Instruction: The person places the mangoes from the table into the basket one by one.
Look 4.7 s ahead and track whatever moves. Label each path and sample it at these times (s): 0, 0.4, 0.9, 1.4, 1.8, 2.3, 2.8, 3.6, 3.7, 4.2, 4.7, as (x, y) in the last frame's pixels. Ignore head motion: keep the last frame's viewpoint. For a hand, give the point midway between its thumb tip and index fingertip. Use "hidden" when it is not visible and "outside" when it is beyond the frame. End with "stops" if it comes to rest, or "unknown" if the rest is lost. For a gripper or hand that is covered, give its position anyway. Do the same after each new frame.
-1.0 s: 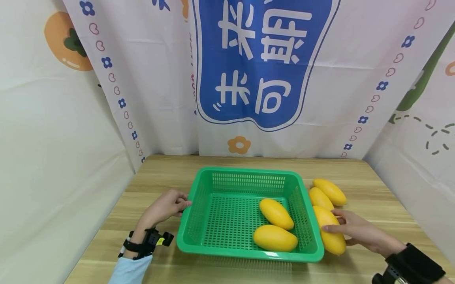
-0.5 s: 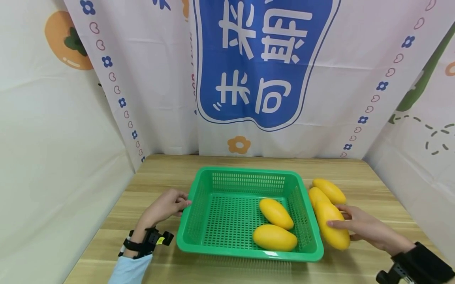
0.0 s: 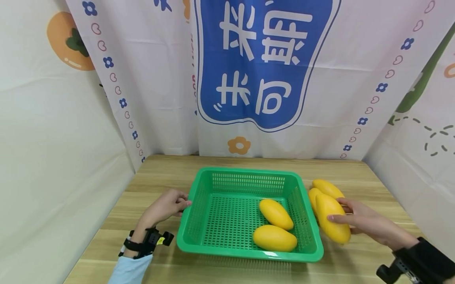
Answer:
yellow mango: (333, 219) (328, 213) (323, 207) (315, 202) (306, 197) (300, 192) (293, 186) (285, 181) (283, 182) (279, 183) (276, 184)
right hand: (326, 207) (322, 202) (314, 197) (303, 193) (294, 190) (288, 186) (282, 182) (273, 179) (272, 179) (268, 180) (265, 183)

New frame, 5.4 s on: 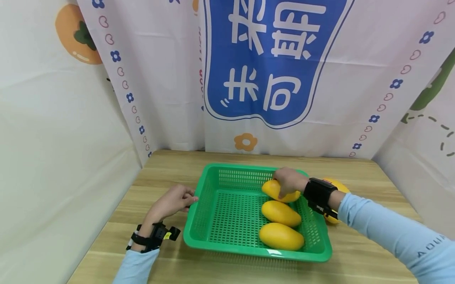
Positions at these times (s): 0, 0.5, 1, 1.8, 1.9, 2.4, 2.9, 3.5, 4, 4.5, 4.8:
yellow mango: (332, 219) (332, 219) (332, 219) (332, 219) (332, 219) (332, 219) (332, 219) (332, 219) (332, 219) (341, 204) (340, 204)
right hand: (269, 192) (268, 194) (268, 193) (273, 184) (275, 182) (287, 176) (298, 174) (312, 177) (321, 189) (319, 195) (317, 196)

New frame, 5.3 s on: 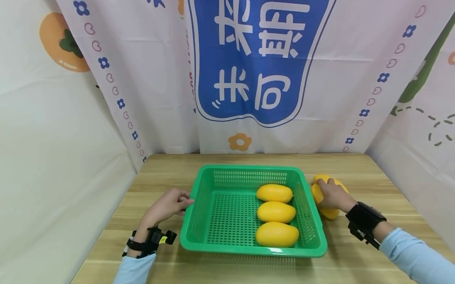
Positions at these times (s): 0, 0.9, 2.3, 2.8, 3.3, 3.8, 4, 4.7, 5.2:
yellow mango: (325, 201) (333, 213) (334, 219) (335, 210) (335, 208) (332, 203) (330, 202) (318, 203) (309, 205)
right hand: (311, 194) (315, 206) (318, 209) (319, 205) (323, 200) (322, 194) (319, 195) (309, 196) (301, 197)

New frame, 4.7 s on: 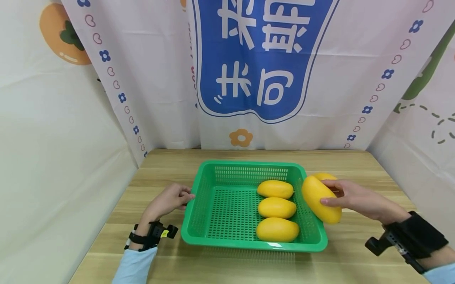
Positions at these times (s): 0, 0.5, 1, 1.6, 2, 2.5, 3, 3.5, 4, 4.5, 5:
yellow mango: (321, 200) (314, 200) (299, 199) (286, 200) (276, 200) (264, 199) (254, 200) (244, 205) (237, 213) (236, 221) (235, 224)
right hand: (310, 193) (302, 193) (288, 194) (275, 194) (265, 194) (252, 197) (242, 201) (232, 205) (227, 211) (224, 217) (223, 220)

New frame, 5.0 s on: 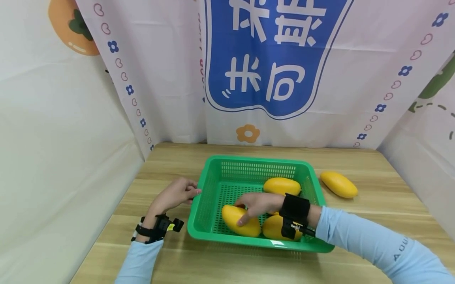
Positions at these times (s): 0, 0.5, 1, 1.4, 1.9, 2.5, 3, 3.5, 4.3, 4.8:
right hand: (229, 216) (229, 221) (230, 220) (231, 218) (234, 211) (255, 193) (274, 183) (294, 174) (317, 166) (323, 167)

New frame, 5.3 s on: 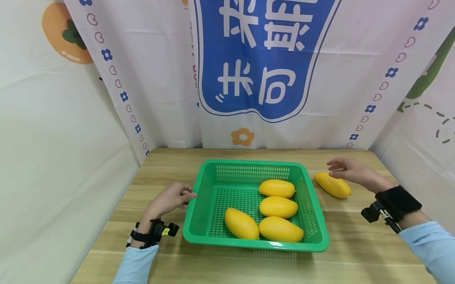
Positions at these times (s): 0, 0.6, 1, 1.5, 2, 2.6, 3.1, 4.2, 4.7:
right hand: (320, 169) (323, 171) (324, 173) (322, 178) (321, 180) (320, 181) (320, 182) (324, 177) (326, 175)

